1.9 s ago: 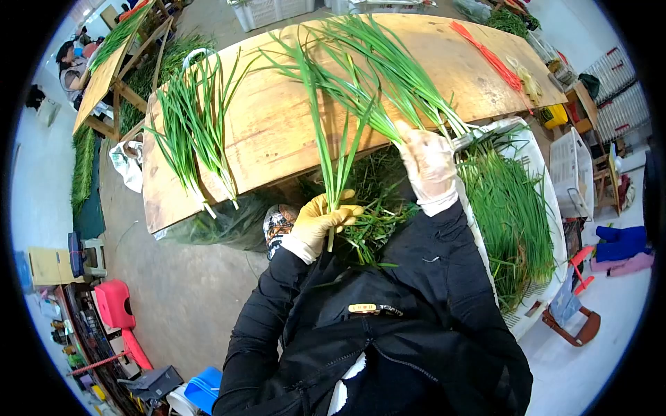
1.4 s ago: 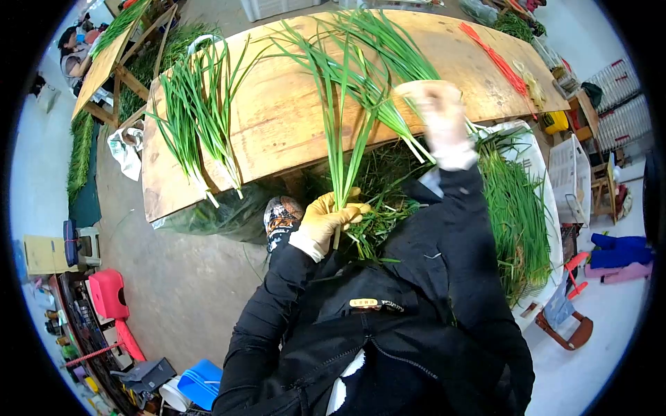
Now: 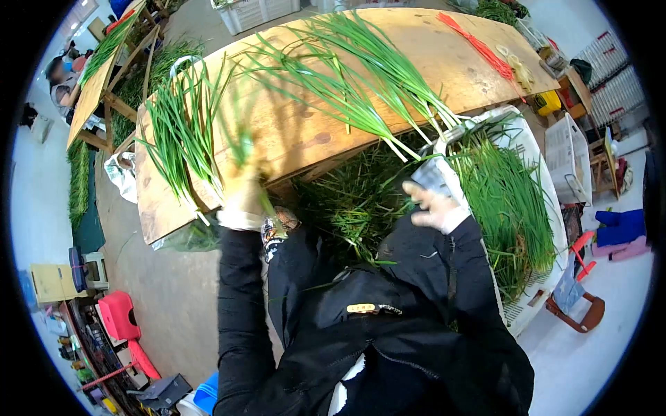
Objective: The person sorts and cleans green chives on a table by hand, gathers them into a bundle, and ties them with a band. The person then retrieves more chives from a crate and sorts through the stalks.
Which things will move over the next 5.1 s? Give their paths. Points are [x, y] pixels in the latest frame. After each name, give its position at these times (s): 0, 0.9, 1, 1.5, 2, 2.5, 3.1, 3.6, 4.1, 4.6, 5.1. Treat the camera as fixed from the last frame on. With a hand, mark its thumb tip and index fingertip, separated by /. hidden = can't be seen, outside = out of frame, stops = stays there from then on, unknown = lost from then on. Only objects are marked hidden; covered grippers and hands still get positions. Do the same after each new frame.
handful of green chives: [245, 151] [297, 136] [282, 134] [311, 148] [288, 151] [227, 124] hidden hidden hidden hidden hidden
green chive stalk: hidden hidden hidden hidden hidden hidden [387, 100] [357, 124] outside [310, 143] hidden
left hand: [259, 151]/[256, 138] [312, 167]/[331, 164] [295, 165]/[318, 162] [340, 181]/[343, 176] [313, 190]/[319, 187] [248, 146]/[245, 134] [220, 160]/[172, 142] [384, 168]/[383, 158] [337, 251]/[340, 236] [332, 160]/[342, 158] [225, 143]/[195, 120]
right hand: [415, 220]/[409, 188] [394, 150]/[403, 148] [409, 137]/[396, 148] [340, 223]/[362, 220] [371, 166]/[360, 170] [354, 148]/[361, 143] [416, 149]/[420, 130] [384, 179]/[390, 164] [583, 35]/[570, 18] [397, 164]/[407, 134] [474, 53]/[475, 61]

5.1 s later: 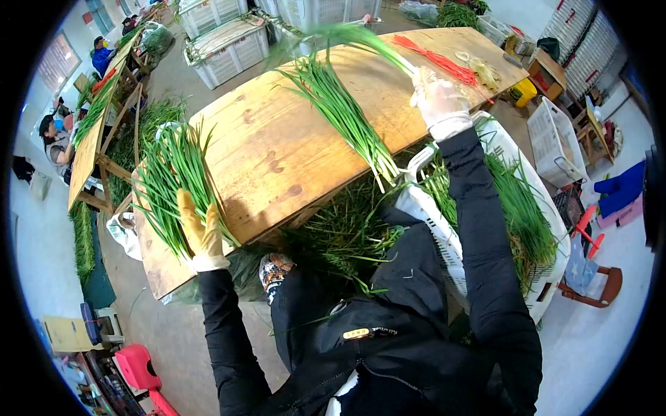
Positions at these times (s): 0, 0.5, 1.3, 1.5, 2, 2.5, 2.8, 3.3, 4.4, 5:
green chive stalk: [359, 37] [300, 133] [283, 203] [284, 206] [286, 200] [213, 194] [217, 161] hidden hidden hidden
green chive stalk: hidden [282, 158] [282, 158] [282, 158] [282, 158] [282, 158] [259, 151] hidden hidden hidden
green chive stalk: hidden hidden hidden hidden hidden hidden hidden hidden [275, 200] [245, 207]
left hand: [209, 208]/[180, 190] [301, 228]/[307, 227] [284, 233]/[301, 229] [297, 246]/[305, 238] [309, 260]/[308, 246] [219, 208]/[222, 194] [253, 193]/[225, 183] [225, 208]/[217, 193] [307, 221]/[315, 216] [262, 215]/[272, 210]
right hand: [416, 78]/[420, 85] [346, 182]/[341, 199] [312, 227]/[318, 218] [297, 241]/[287, 218] [370, 154]/[367, 155] [312, 219]/[318, 194] [268, 207]/[271, 183] [383, 171]/[388, 142] [322, 244]/[328, 232] [351, 285]/[349, 276]

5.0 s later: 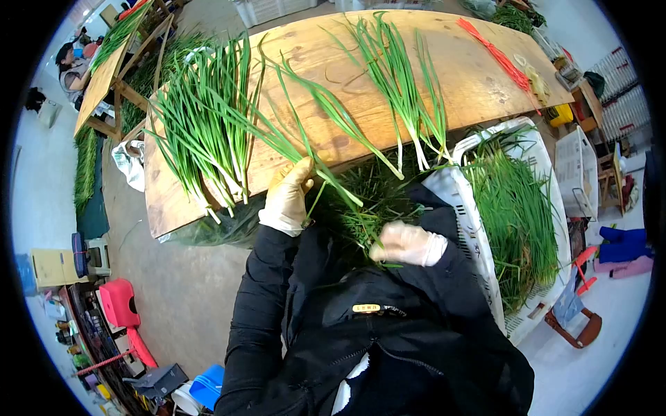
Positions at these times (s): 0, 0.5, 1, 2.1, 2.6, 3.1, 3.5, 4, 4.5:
green chive stalk: [338, 114] [338, 114] [338, 111] [312, 165] [241, 165] hidden hidden hidden hidden
small bunch of green chives: [399, 83] [399, 83] [399, 83] [399, 83] [399, 83] [399, 83] [461, 64] [384, 127] [362, 132]
left hand: [302, 160]/[313, 157] [313, 164]/[316, 168] [254, 156]/[222, 127] [317, 166]/[327, 164] [232, 145]/[196, 123] [355, 107]/[340, 73] [369, 250]/[384, 239] [397, 186]/[385, 170] [384, 178]/[388, 175]
right hand: [380, 256]/[379, 246] [351, 198]/[352, 193] [374, 156]/[377, 133] [422, 226]/[424, 231] [450, 203]/[441, 210] [417, 162]/[434, 160] [494, 118]/[475, 129] [398, 212]/[411, 209] [398, 213]/[405, 210]

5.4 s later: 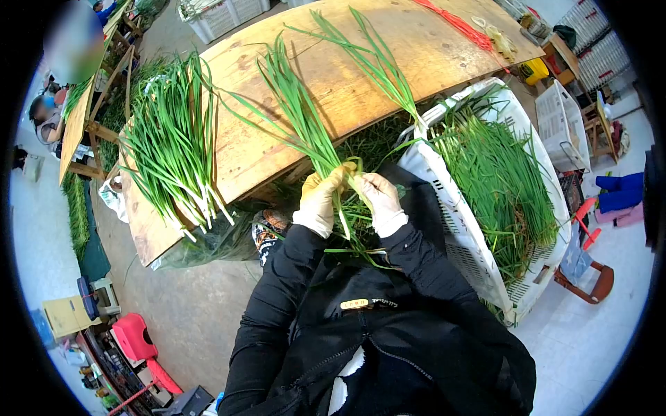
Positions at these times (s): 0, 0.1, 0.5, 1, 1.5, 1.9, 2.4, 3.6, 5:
small bunch of green chives: [312, 135] [303, 136] [263, 124] [268, 132] [259, 129] [290, 108] [284, 112] [272, 122] [267, 123]
few green chive stalks: [392, 81] [392, 81] [392, 81] [388, 62] [342, 79] [312, 111] [308, 127] [301, 131] hidden
left hand: [341, 172]/[347, 165] [332, 165]/[341, 162] [289, 149]/[297, 145] [293, 154]/[313, 157] [292, 149]/[303, 145] [327, 124]/[337, 117] [316, 133]/[327, 130] [305, 138]/[316, 132] [303, 149]/[310, 147]
right hand: [357, 181]/[353, 181] [378, 170]/[370, 169] [406, 192]/[404, 179] [407, 106]/[405, 114] [381, 120]/[396, 117] [350, 174]/[360, 129] [393, 118]/[392, 124] [359, 138]/[354, 145] [347, 136]/[348, 146]

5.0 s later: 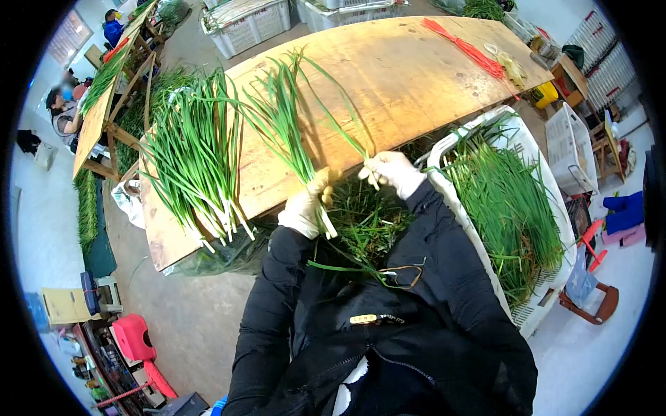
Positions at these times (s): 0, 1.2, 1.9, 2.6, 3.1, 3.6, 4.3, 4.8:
small bunch of green chives: [291, 146] [301, 119] [180, 38] [147, 181] [162, 186] hidden hidden hidden
left hand: [326, 173]/[331, 171] [235, 156]/[238, 155] [184, 63]/[183, 66] [162, 208]/[161, 201] [182, 224]/[164, 208] [172, 201]/[155, 196] [228, 190]/[209, 161] [225, 192]/[208, 162]
right hand: [366, 162]/[366, 172] [393, 249]/[398, 256] [357, 230]/[361, 229] [213, 81]/[212, 77] [194, 20]/[197, 24] [353, 202]/[312, 174] [293, 245]/[292, 240] [235, 224]/[249, 206]

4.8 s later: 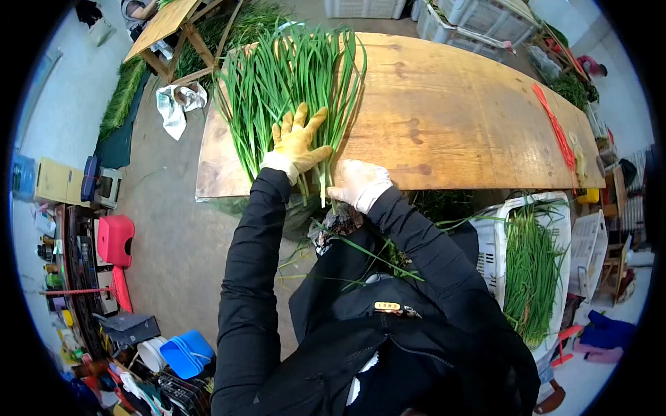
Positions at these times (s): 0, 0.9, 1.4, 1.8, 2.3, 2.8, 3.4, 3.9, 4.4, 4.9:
large bundle of green chives: [289, 104] [289, 104] [289, 104] [289, 104] [289, 104] [324, 115] [393, 78] [396, 97] stops
red tie band: hidden hidden hidden hidden hidden hidden hidden [573, 175] [574, 189] [524, 175]
left hand: [326, 150]/[322, 112] [355, 145]/[364, 137] [371, 165]/[383, 141] [362, 154]/[378, 143] [233, 137]/[221, 130] [339, 117]/[336, 120] [422, 100]/[402, 80] [408, 121]/[391, 94] [423, 109]/[409, 76] [504, 179]/[493, 181]
right hand: [328, 189]/[347, 177] [386, 184]/[387, 195] [370, 188]/[388, 184] [414, 254]/[400, 245] [388, 125]/[383, 121] [335, 125]/[338, 123] [424, 125]/[442, 99] [576, 197]/[582, 192] [576, 214]/[575, 217] [499, 194]/[489, 191]

